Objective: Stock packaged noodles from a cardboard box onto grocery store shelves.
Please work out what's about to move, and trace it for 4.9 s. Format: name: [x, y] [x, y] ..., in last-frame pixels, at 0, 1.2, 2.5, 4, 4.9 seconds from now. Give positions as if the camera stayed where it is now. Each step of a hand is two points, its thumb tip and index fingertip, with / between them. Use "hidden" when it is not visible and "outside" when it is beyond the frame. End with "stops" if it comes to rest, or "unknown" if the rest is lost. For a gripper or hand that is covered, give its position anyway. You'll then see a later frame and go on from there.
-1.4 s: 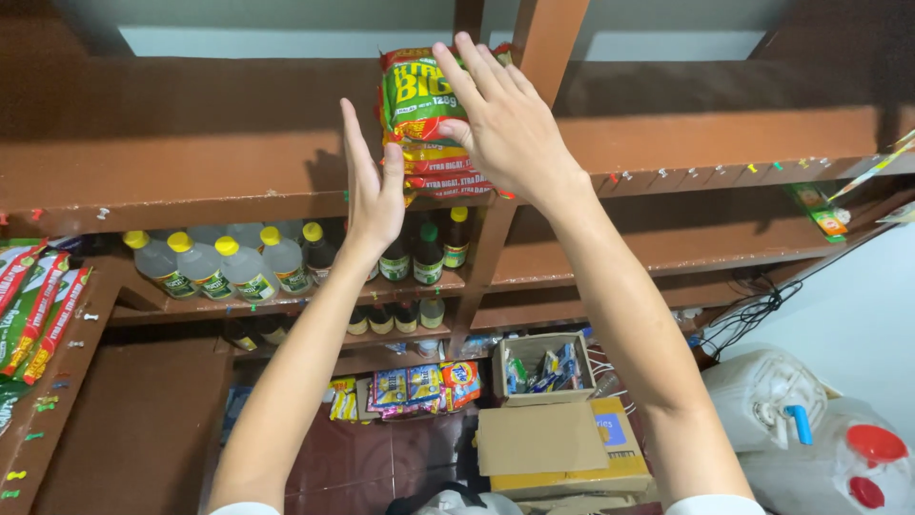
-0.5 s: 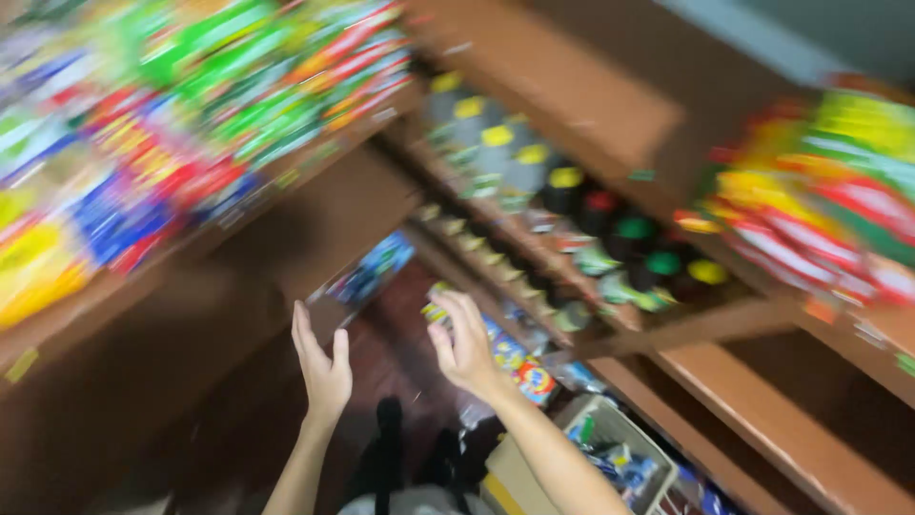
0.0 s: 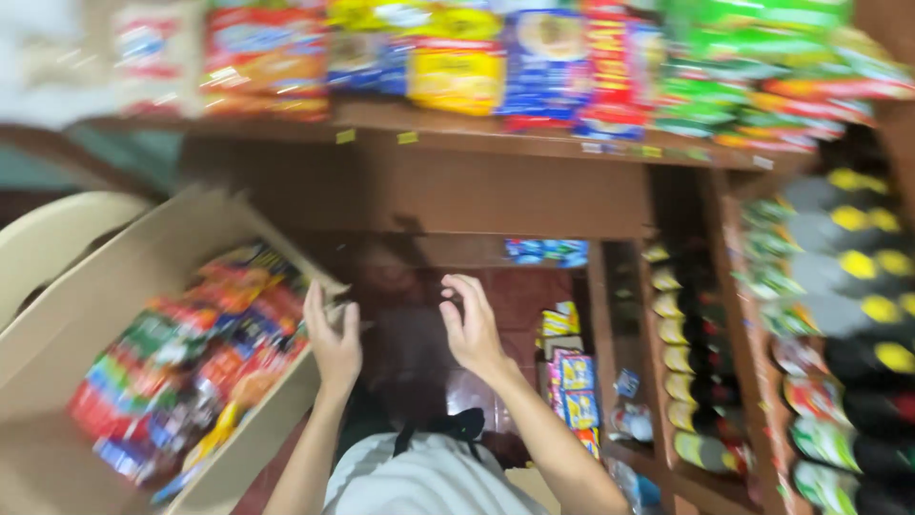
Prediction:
blue Xtra Big noodle pack: hidden [206, 316] [146, 339] [115, 370] [277, 276]
left hand: [351, 306]/[315, 282] [235, 311]/[218, 305] [123, 335]/[117, 336] [109, 367]/[127, 357] [253, 282]/[266, 264]
right hand: [444, 304]/[448, 280] [245, 276]/[250, 261] [232, 292]/[222, 295] [98, 426]/[54, 384] [323, 233]/[315, 232]

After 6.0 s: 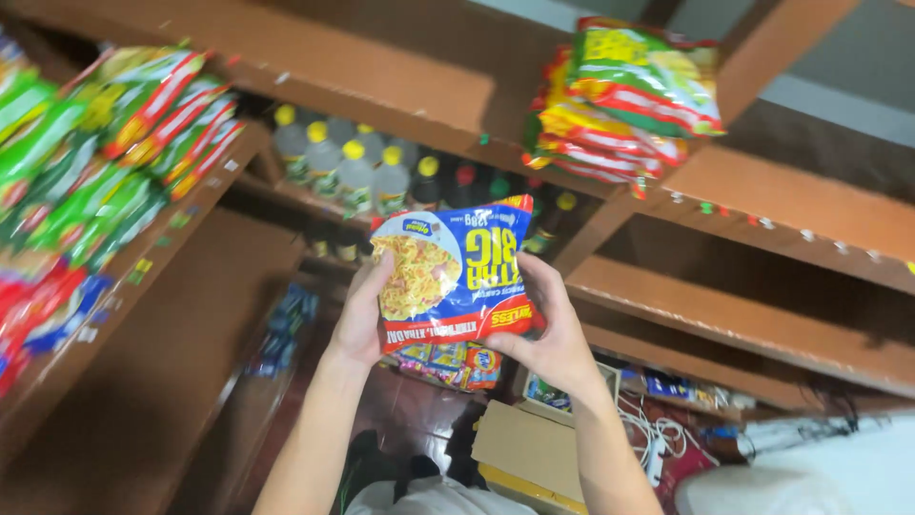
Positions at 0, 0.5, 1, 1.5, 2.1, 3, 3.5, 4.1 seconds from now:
blue Xtra Big noodle pack: [452, 279] [588, 76] [670, 37] [680, 44] [664, 59] stops
left hand: [387, 254]/[417, 240] [541, 88]/[551, 24] [646, 17]/[626, 5] outside/[675, 1] [685, 37]/[673, 34] [386, 320]/[383, 311] outside outside
right hand: [488, 337]/[517, 258] [640, 149]/[695, 82] [705, 90]/[743, 50] [688, 90]/[738, 23] [663, 127]/[722, 54] [427, 323]/[432, 299] outside outside

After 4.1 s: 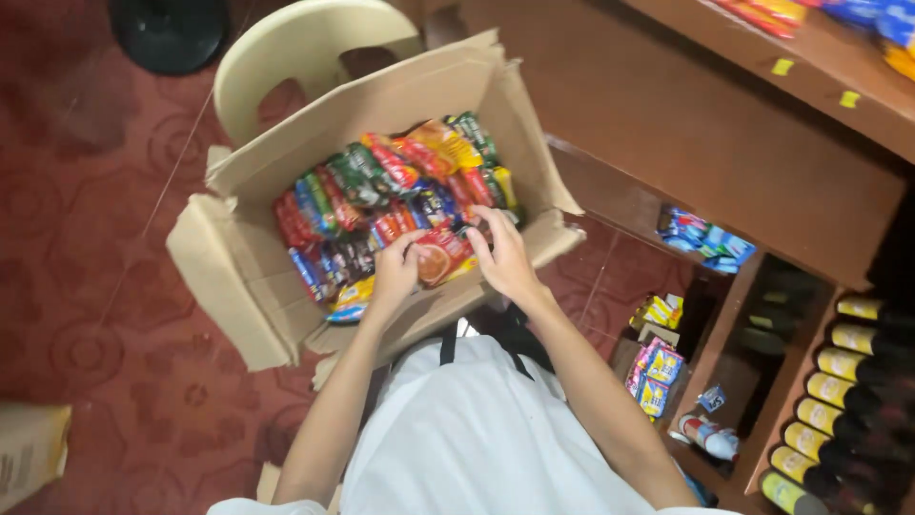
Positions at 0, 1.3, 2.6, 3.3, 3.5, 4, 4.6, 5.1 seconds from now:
yellow Xtra Big noodle pack: [445, 146] [437, 156] [414, 218] [526, 239] [615, 257] [904, 403] outside outside
red noodle pack with bowl picture: [440, 255] [435, 235] hidden hidden hidden hidden hidden hidden
left hand: [416, 243]/[423, 230] [413, 235]/[413, 220] [385, 208]/[397, 203] [512, 195]/[529, 198] [605, 180]/[635, 213] outside outside outside
right hand: [470, 232]/[475, 209] [439, 184]/[437, 187] [431, 266]/[428, 266] [598, 206]/[571, 201] [720, 259]/[681, 234] outside outside outside

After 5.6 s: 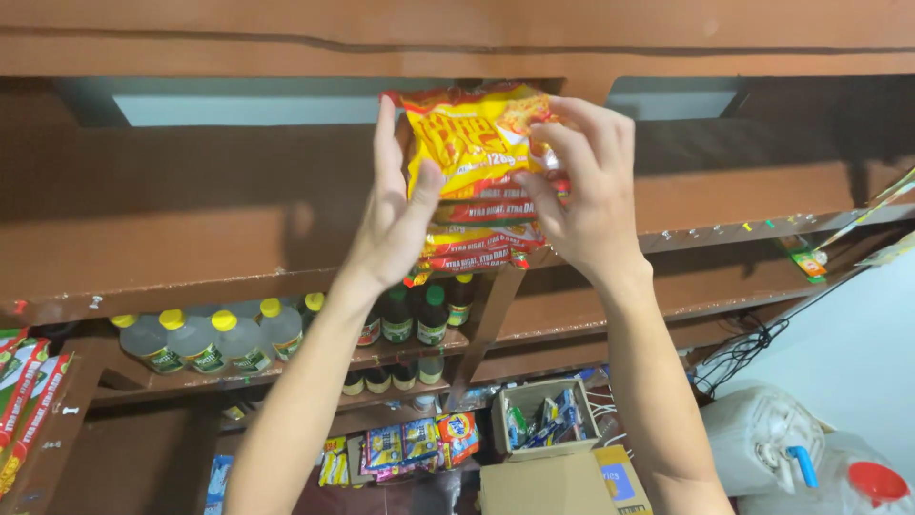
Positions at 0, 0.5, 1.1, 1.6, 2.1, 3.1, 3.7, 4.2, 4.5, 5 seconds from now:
yellow Xtra Big noodle pack: [475, 139] [464, 131] [455, 130] [445, 144] [445, 144] hidden hidden hidden hidden hidden
left hand: [425, 168]/[385, 101] [375, 143]/[399, 119] [361, 174]/[364, 140] [373, 394]/[359, 329] outside outside outside outside outside outside
right hand: [521, 172]/[536, 130] [510, 158]/[516, 112] [555, 172]/[548, 123] [450, 386]/[449, 375] outside outside outside outside outside outside

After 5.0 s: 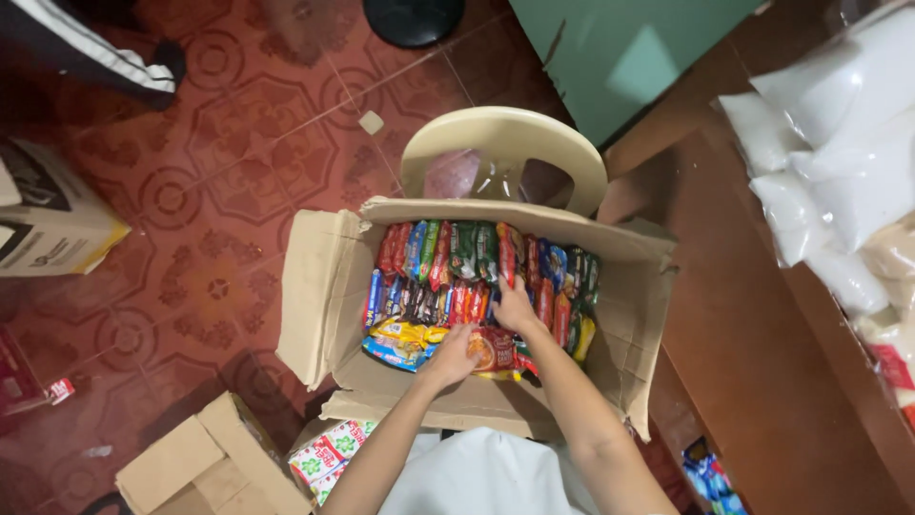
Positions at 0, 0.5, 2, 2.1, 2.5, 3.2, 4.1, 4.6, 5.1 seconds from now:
blue Xtra Big noodle pack: [508, 255] [509, 282] [609, 399] [644, 442] outside outside outside hidden hidden
left hand: [480, 356]/[472, 323] [474, 324]/[465, 315] [534, 382]/[571, 372] [566, 428]/[611, 414] outside outside outside unknown
right hand: [493, 305]/[500, 276] [492, 326]/[503, 306] [651, 433]/[642, 402] [695, 484]/[684, 442] outside outside outside unknown

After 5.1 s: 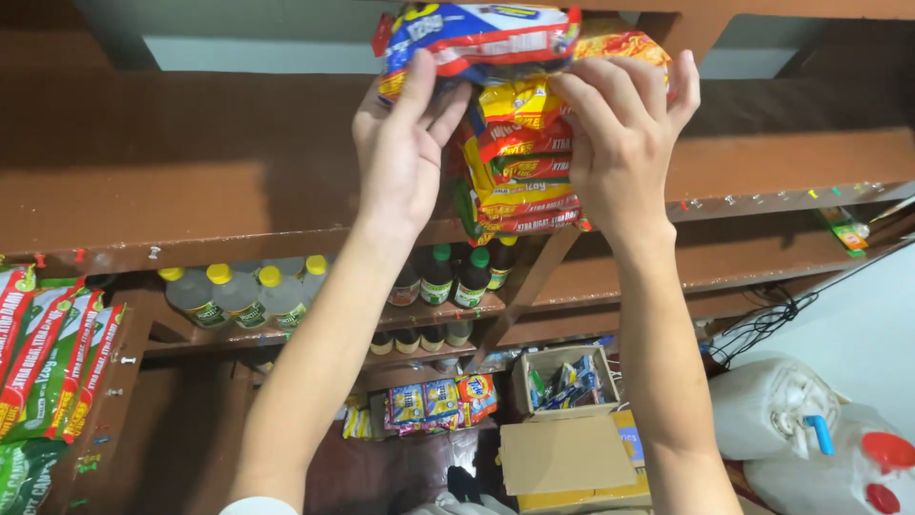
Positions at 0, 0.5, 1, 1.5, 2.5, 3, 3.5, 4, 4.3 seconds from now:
yellow Xtra Big noodle pack: [550, 89] [554, 106] [560, 114] [561, 119] [572, 125] stops
blue Xtra Big noodle pack: [479, 40] [511, 45] [547, 45] [574, 47] [582, 55] stops
left hand: [414, 64]/[425, 53] [480, 81]/[456, 78] [532, 46]/[490, 2] [585, 52]/[524, 22] [517, 19]/[540, 5] [434, 68]/[451, 53] [462, 115]/[471, 95] [468, 136]/[464, 118] [463, 138]/[462, 125]
right hand: [581, 111]/[564, 86] [583, 107]/[576, 91] [594, 123]/[582, 107] [587, 112]/[578, 107] [617, 96]/[666, 25] [638, 161]/[723, 103] [539, 168]/[600, 112] [516, 193]/[555, 145] [517, 191]/[551, 144]

